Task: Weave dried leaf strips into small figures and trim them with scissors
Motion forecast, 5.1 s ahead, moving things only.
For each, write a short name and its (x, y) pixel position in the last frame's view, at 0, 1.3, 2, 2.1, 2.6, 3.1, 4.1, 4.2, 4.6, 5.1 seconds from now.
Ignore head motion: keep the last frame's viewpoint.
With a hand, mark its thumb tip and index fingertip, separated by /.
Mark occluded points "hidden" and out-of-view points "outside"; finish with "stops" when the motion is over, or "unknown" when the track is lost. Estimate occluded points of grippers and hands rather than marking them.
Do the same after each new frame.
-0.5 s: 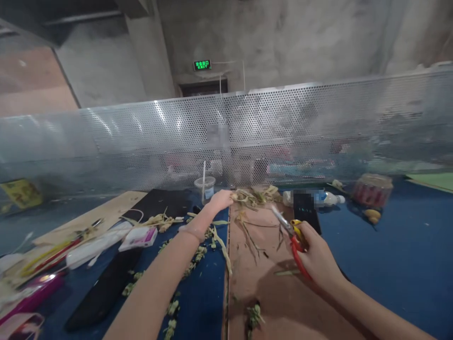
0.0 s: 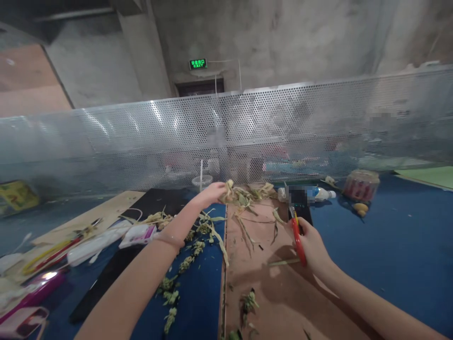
red and yellow handled scissors: (294, 222) (309, 210) (277, 234) (269, 239) (277, 239) (271, 244) (263, 261) (263, 261) (263, 263) (262, 265)
long dried leaf strip: (239, 195) (250, 204) (252, 213) (243, 217) (242, 229) (211, 202) (208, 200) (209, 200) (210, 200) (216, 202)
left hand: (232, 195)/(232, 191) (239, 202)/(248, 199) (247, 234)/(243, 233) (250, 239)/(243, 236) (251, 248)/(242, 238) (223, 220)/(222, 210) (225, 223)/(223, 212) (225, 223)/(222, 211) (226, 224)/(223, 212) (230, 227)/(226, 213)
right hand: (287, 229)/(291, 233) (293, 212)/(294, 208) (276, 242)/(274, 235) (268, 248)/(268, 242) (262, 247)/(262, 243) (261, 253)/(265, 259) (251, 271)/(258, 280) (251, 270)/(257, 280) (251, 270)/(249, 267) (252, 271)/(249, 266)

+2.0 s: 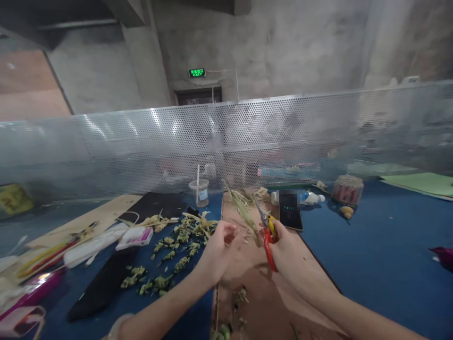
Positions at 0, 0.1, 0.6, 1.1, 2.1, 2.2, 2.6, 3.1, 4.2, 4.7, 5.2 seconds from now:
red and yellow handled scissors: (267, 232) (259, 236) (267, 237) (262, 242) (254, 258) stops
long dried leaf strip: (244, 213) (236, 217) (235, 228) (207, 203) (204, 201) (205, 201) (206, 201) (212, 203) (219, 206) (221, 211) (225, 215)
left hand: (239, 233)/(236, 232) (243, 237)/(236, 235) (243, 245)/(235, 236) (218, 220)/(217, 211) (219, 222)/(218, 213) (220, 223)/(217, 212) (220, 223)/(218, 213) (223, 226)/(221, 213) (233, 236)/(225, 209) (236, 239)/(224, 206) (236, 242)/(225, 203)
right hand: (265, 240)/(264, 233) (258, 245)/(258, 239) (253, 244)/(254, 242) (252, 249)/(256, 255) (243, 267)/(249, 275) (243, 266)/(248, 276) (244, 267)/(242, 265) (244, 267)/(242, 264) (248, 258)/(246, 255) unknown

